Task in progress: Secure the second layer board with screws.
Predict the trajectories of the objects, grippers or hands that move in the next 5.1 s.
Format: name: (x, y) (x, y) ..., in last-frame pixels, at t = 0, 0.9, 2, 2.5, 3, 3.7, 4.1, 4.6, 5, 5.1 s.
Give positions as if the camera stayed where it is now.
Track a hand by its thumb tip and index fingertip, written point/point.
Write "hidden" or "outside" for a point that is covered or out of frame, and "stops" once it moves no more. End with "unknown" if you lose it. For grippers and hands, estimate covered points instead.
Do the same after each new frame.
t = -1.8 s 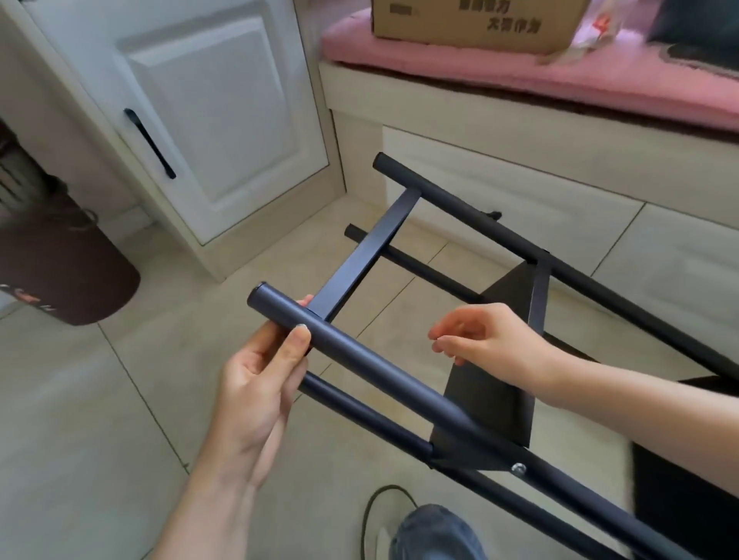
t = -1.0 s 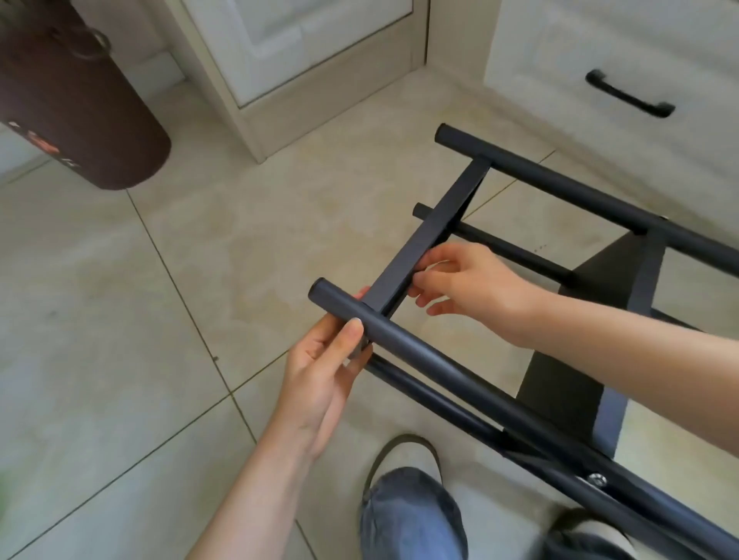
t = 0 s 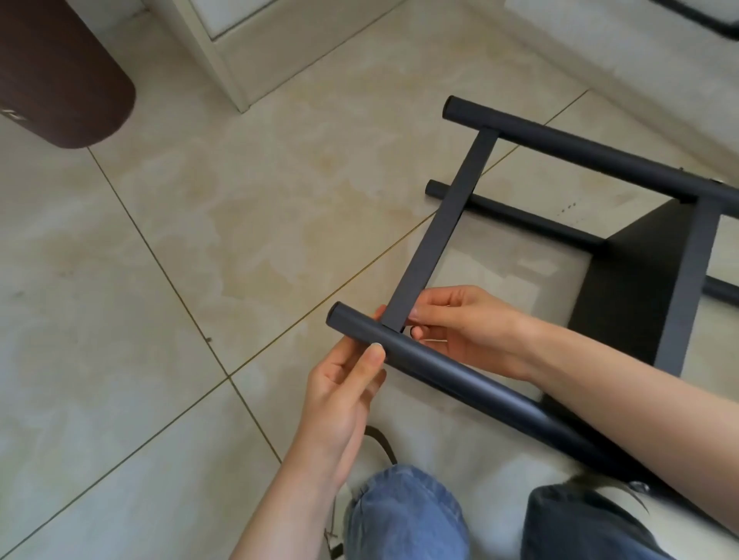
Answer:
black three-tier shelf rack: (629, 306) (648, 304) (652, 298) (647, 296) stops
left hand: (389, 347)/(396, 322) (397, 340)/(391, 322) (389, 345)/(393, 323) (402, 340)/(399, 322) (389, 344)/(393, 322) (392, 343)/(396, 321) stops
right hand: (405, 316)/(393, 318) (399, 327)/(400, 330) (400, 318)/(395, 321) (399, 317)/(383, 324) (397, 314)/(378, 327) (400, 317)/(381, 323) (401, 315)/(382, 323) (401, 315)/(383, 319) (401, 314)/(387, 329) (400, 312)/(387, 328)

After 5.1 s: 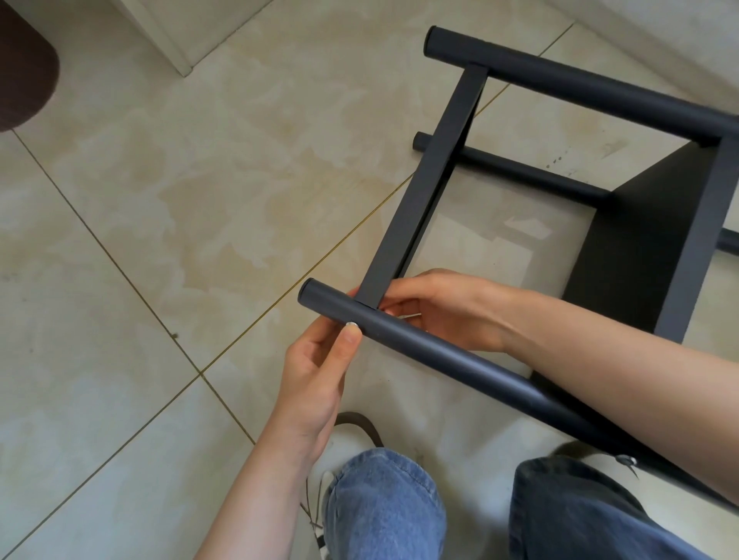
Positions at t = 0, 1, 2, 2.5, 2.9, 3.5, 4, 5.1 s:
black three-tier shelf rack: (643, 254) (646, 251) (643, 248) (644, 248) (643, 248) (642, 247) (652, 248) (697, 335)
left hand: (362, 328)/(370, 305) (371, 321)/(374, 299) (374, 323)/(370, 300) (372, 322)/(370, 300) (375, 321)/(373, 300) (373, 320)/(373, 300) (359, 322)/(367, 297) (351, 298)/(355, 258)
right hand: (370, 294)/(360, 311) (373, 295)/(359, 305) (366, 294)/(352, 305) (372, 293)/(357, 306) (374, 293)/(357, 303) (371, 293)/(354, 302) (373, 294)/(368, 311) (410, 135)/(419, 149)

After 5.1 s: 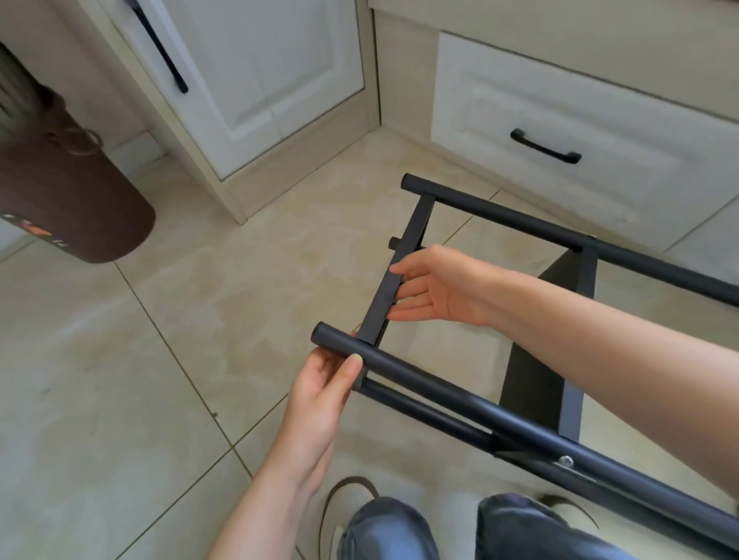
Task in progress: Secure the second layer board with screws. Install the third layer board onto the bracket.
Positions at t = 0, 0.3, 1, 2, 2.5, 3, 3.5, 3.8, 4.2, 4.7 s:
black three-tier shelf rack: (548, 375) (564, 376) outside hidden hidden hidden hidden hidden hidden hidden
left hand: (358, 360)/(360, 339) (356, 331)/(354, 306) unknown
right hand: (387, 274)/(397, 276) (393, 234)/(398, 238) unknown

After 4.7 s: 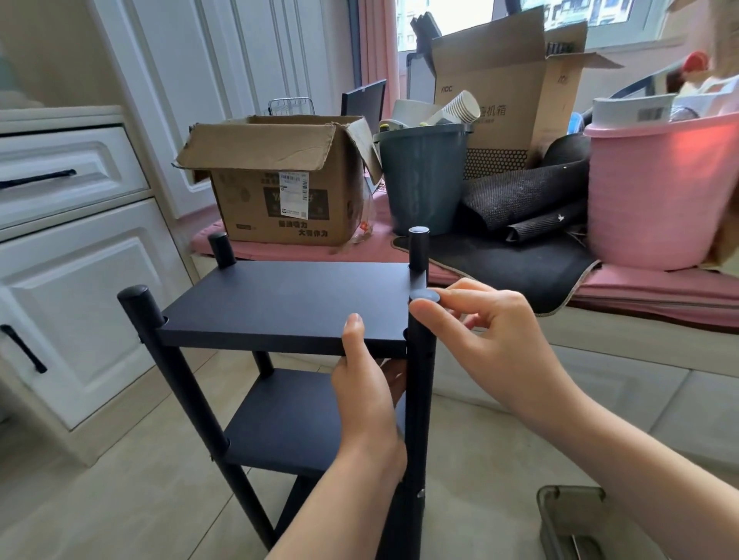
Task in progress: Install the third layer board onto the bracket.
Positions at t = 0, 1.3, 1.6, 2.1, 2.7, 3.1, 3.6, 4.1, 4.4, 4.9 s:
black three-tier shelf rack: (303, 418) (402, 430) (404, 430) (404, 425) (407, 414) (415, 408) (409, 408) (415, 406) (415, 407) (389, 436)
translucent plastic parts bin: hidden outside outside (524, 537) stops
left hand: (361, 312)/(401, 327) (522, 336)/(496, 319) (523, 337)/(492, 316) (520, 341)/(491, 320) (515, 343)/(492, 320) (516, 345)/(498, 322) (517, 344)/(494, 316) (519, 346)/(501, 321) (520, 347)/(498, 326) (526, 345)/(501, 324)
right hand: (417, 303)/(406, 318) (563, 526)/(582, 543) (538, 532)/(551, 540) (481, 515)/(475, 500) (481, 538)/(476, 530) (485, 540)/(475, 536) (487, 538)/(481, 536) (479, 514)/(472, 533) (486, 528)/(476, 530) (500, 518)/(508, 517)

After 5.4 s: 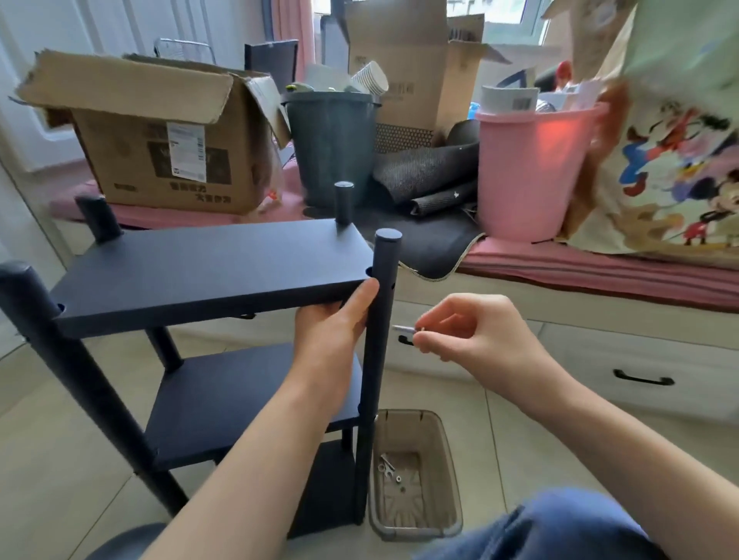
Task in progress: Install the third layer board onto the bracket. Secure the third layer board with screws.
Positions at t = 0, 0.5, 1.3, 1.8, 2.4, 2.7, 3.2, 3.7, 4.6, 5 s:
black three-tier shelf rack: (242, 393) (242, 389) (245, 394) (234, 382) (217, 401) (195, 406) (198, 408) (246, 418) (215, 428) (210, 433)
long silver screw: (405, 330) (401, 294) (410, 297) (428, 285) (344, 297) (324, 305) (317, 310) (318, 313) (282, 317) (274, 318)
left hand: (373, 283)/(371, 271) (371, 280)/(373, 273) (362, 288)/(378, 287) (352, 297)/(365, 301) (153, 298)/(155, 304) (121, 292)/(120, 314) outside (247, 345)/(242, 280) (225, 319)/(229, 287) (227, 316)/(226, 284)
right hand: (411, 340)/(415, 333) (409, 304)/(416, 305) (424, 301)/(424, 302) (445, 265)/(432, 281) (354, 271)/(339, 297) (334, 276)/(321, 309) (323, 280)/(313, 313) (323, 281)/(313, 315) (292, 298)/(289, 310) (284, 334)/(288, 326)

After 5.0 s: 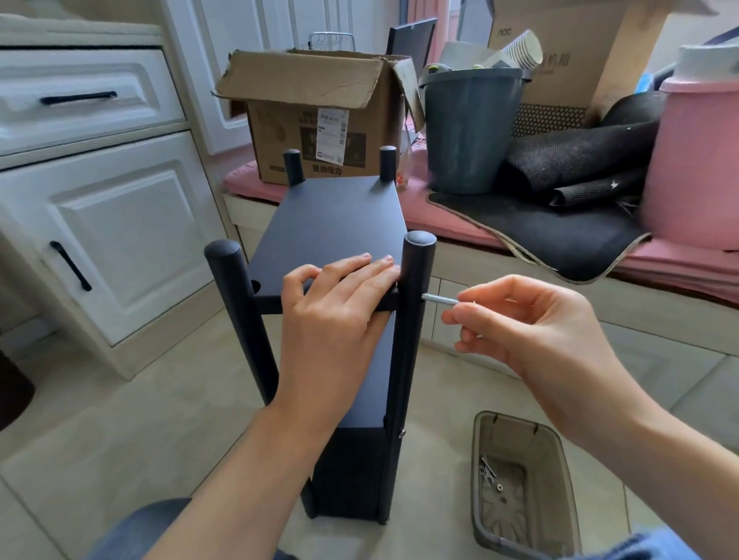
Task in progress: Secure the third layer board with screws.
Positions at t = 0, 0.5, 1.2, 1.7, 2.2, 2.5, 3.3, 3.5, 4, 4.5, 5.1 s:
black three-tier shelf rack: (367, 398) (366, 400) (315, 318) (302, 370) (306, 364) stops
long silver screw: (441, 300) (445, 309) (434, 306) (426, 300) (425, 298) (425, 299) (425, 300) (425, 299) (425, 299) hidden hidden
left hand: (389, 292)/(389, 261) (391, 292)/(390, 266) (389, 293)/(402, 326) (390, 282)/(407, 289) (391, 278)/(410, 285) (390, 278)/(408, 286) (388, 279)/(404, 286) (389, 277)/(405, 284) (388, 279)/(405, 283) (389, 277)/(405, 284) (388, 274)/(417, 285)
right hand: (451, 318)/(454, 311) (445, 337)/(456, 326) (430, 328)/(450, 323) (420, 314)/(439, 311) (417, 306)/(434, 304) (416, 300)/(430, 308) (422, 311)/(433, 313) (422, 302)/(430, 311) (422, 305)/(433, 311) (426, 296)/(427, 332) (424, 292)/(430, 337)

